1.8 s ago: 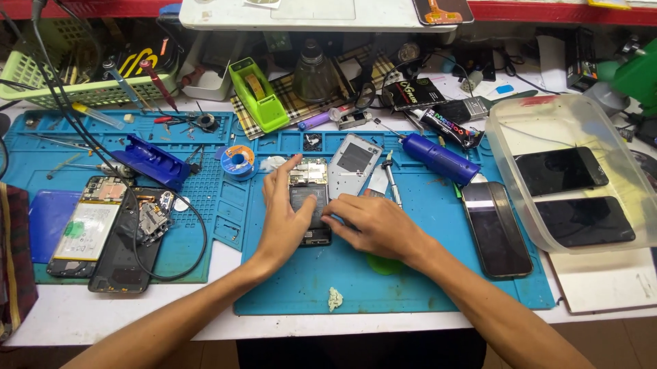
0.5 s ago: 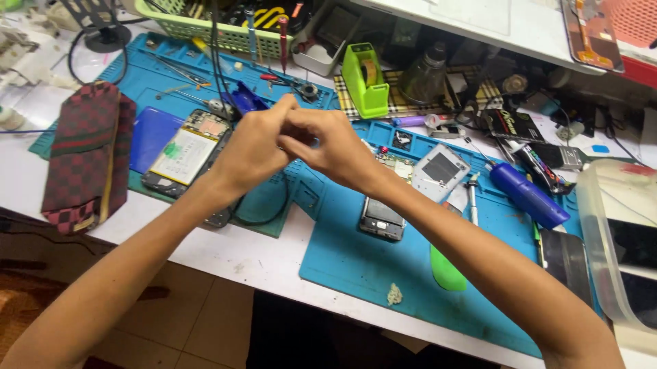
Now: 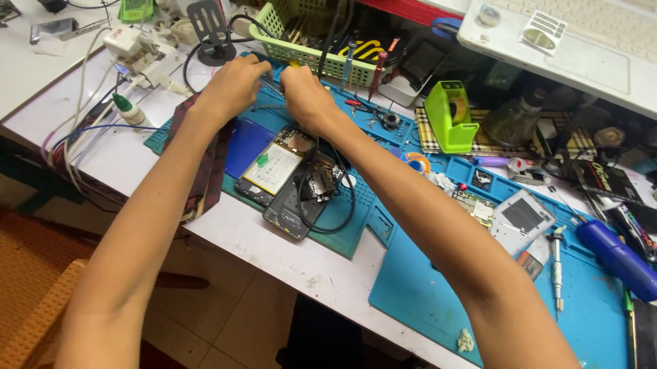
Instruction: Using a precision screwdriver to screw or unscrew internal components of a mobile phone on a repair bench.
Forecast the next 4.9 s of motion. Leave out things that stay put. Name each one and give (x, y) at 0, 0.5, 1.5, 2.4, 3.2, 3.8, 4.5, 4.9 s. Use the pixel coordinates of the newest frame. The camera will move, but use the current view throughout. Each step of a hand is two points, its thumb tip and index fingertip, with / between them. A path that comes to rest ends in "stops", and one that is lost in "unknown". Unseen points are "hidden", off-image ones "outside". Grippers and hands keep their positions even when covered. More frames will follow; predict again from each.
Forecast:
opened smartphone with exposed black battery: (469, 215) (469, 215) (469, 215) (469, 215) (469, 215) (469, 215) (463, 234) (462, 234)
metal tweezers: (273, 88) hidden hidden (278, 94) (280, 80) (301, 22) (586, 205) (586, 219)
left hand: (254, 80)/(268, 75) (257, 81)/(275, 72) (257, 87)/(261, 82) (265, 79)/(270, 73) (269, 71)/(272, 71) (310, 34)/outside (497, 246)/(508, 192) (493, 242)/(506, 192)
right hand: (306, 99)/(294, 86) (290, 85)/(287, 83) (281, 89)/(276, 81) (272, 91)/(284, 94) (274, 71)/(276, 75) (311, 52)/(308, 54) (561, 210)/(562, 198) (563, 222)/(557, 211)

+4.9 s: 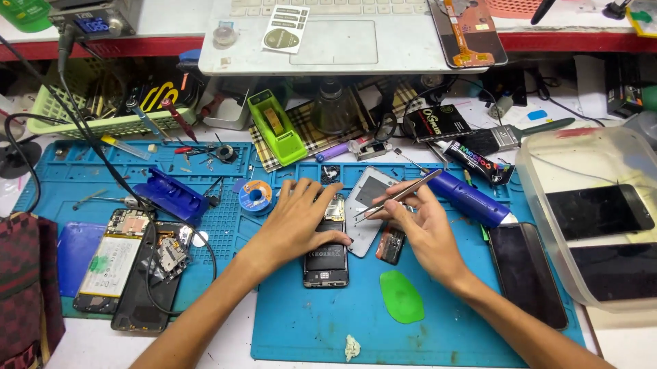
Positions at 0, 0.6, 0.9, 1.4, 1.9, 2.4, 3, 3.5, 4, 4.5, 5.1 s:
opened smartphone with exposed black battery: (326, 243) (322, 246) (324, 246) (325, 247) (325, 247) (325, 248) (326, 249) (325, 249) (331, 256) (335, 250) (340, 243)
metal tweezers: (399, 195) (355, 227) (362, 222) (374, 219) (369, 218) (367, 220) (371, 221) (374, 220) (386, 217) (396, 212) (410, 204)
left hand: (348, 243)/(342, 188) (344, 250)/(337, 191) (337, 240)/(338, 193) (332, 236)/(341, 196) (334, 237)/(341, 198) (335, 237)/(341, 200) (335, 238)/(342, 205) (334, 238)/(346, 206) (337, 233)/(338, 203) (348, 245)/(343, 201) (348, 235)/(339, 191)
right hand: (389, 202)/(386, 189) (387, 228)/(390, 221) (386, 227)/(390, 222) (386, 225)/(391, 219) (385, 224)/(389, 223) (386, 224)/(390, 224) (384, 225)/(388, 227) (391, 222)/(392, 218) (407, 211)/(415, 171) (402, 214)/(403, 193) (366, 245)/(355, 251)

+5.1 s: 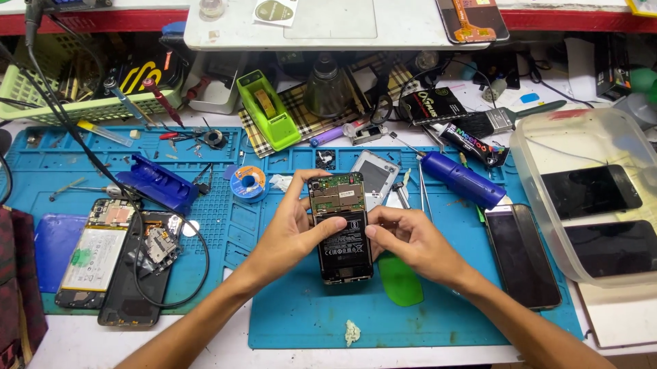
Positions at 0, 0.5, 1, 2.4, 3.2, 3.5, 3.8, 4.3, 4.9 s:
opened smartphone with exposed black battery: (341, 228) (351, 240) (346, 238) (316, 216) (333, 239) (325, 232) (327, 234) (337, 234) (344, 240)
small metal connector bracket: hidden hidden hidden (374, 199) (351, 221) (351, 213) (354, 216) (356, 208) (345, 217)
left hand: (350, 218)/(340, 174) (351, 229)/(355, 200) (346, 224)/(352, 200) (322, 196)/(317, 163) (354, 228)/(343, 225) (346, 215)/(331, 217) (349, 220)/(335, 222) (344, 218)/(334, 174) (361, 234)/(347, 183)
right hand: (367, 229)/(356, 236) (373, 216)/(371, 248) (372, 220)/(369, 253) (385, 196)/(380, 194) (379, 225)/(362, 220) (378, 220)/(365, 216) (382, 218)/(365, 218) (376, 218)/(367, 207) (368, 220)/(353, 221)

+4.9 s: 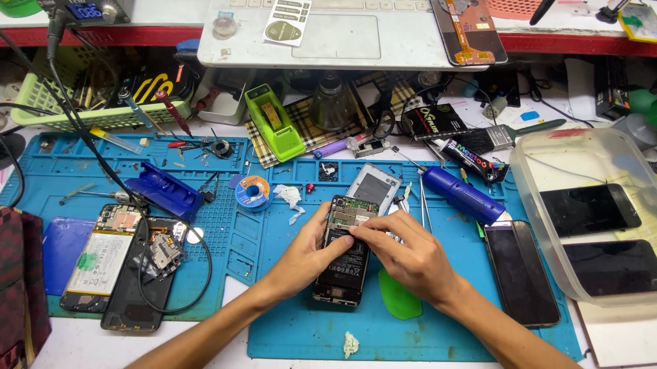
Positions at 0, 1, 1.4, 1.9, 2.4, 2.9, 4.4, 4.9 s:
small metal connector bracket: (347, 229) (360, 214) (358, 214) (353, 222) (350, 225) (349, 228) hidden hidden
left hand: (362, 245)/(350, 194) (339, 224)/(342, 195) (339, 223)/(342, 194) (340, 224)/(343, 193) (344, 223)/(347, 192) (345, 226)/(351, 198) (338, 228)/(334, 196) (339, 228)/(334, 201)
right hand: (369, 232)/(355, 232) (384, 216)/(370, 214) (377, 215)/(368, 213) (372, 222)/(362, 217) (370, 229)/(361, 222) (365, 231)/(357, 225) (366, 227)/(360, 203) (364, 228)/(360, 209)

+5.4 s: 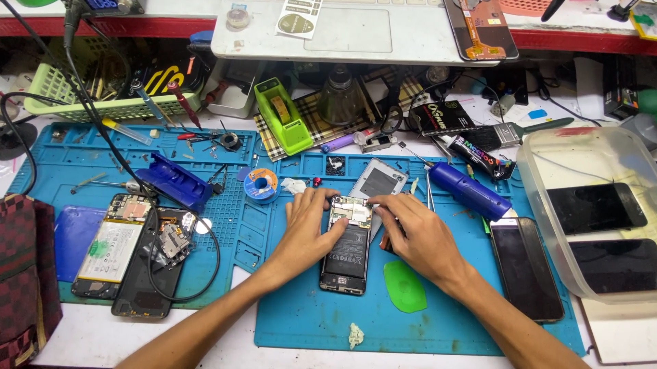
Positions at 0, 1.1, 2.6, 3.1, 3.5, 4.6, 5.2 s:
opened smartphone with exposed black battery: (347, 245) (323, 223) (330, 227) (330, 234) (337, 240) stops
silver precision screwdriver: hidden (420, 225) (418, 187) (421, 184) (420, 186) (406, 199) (402, 203)
left hand: (344, 222)/(340, 195) (322, 193)/(319, 175) (328, 200)/(331, 166) (342, 205)/(355, 195) (362, 227)/(363, 213) (361, 224)/(363, 220) (364, 227)/(365, 224)
right hand: (379, 211)/(371, 202) (424, 194)/(432, 201) (411, 193)/(414, 184) (416, 190)/(417, 181) (423, 188)/(427, 178) (404, 202)/(408, 191) (394, 211)/(397, 198)

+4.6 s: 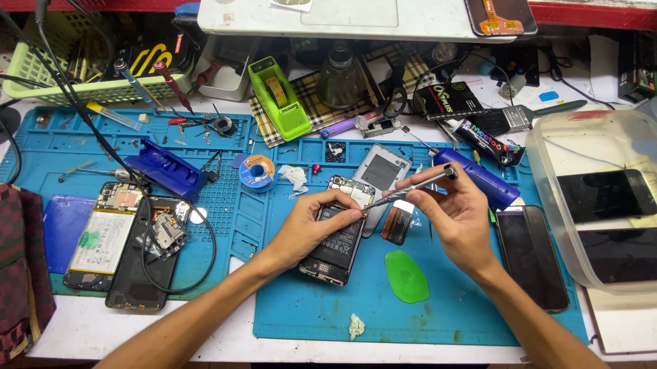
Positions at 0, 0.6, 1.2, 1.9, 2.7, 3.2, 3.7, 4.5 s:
opened smartphone with exposed black battery: (337, 231) (339, 233) (338, 231) (337, 230) (335, 227) (337, 228) (341, 228) (335, 215)
silver precision screwdriver: (411, 189) (406, 193) (406, 196) (405, 197) (427, 177) (426, 179) (422, 191) (407, 186)
left hand: (362, 214)/(364, 210) (365, 218)/(367, 215) (364, 223)/(364, 216) (363, 219)/(365, 215) (359, 215)/(361, 214) (349, 214)/(355, 169) (348, 215)/(348, 160) (340, 198)/(347, 168)
right hand: (408, 192)/(412, 180) (398, 201)/(401, 187) (401, 201)/(406, 189) (400, 199)/(408, 190) (438, 170)/(437, 170) (437, 177)/(431, 171) (422, 191)/(422, 182) (406, 187)/(407, 179)

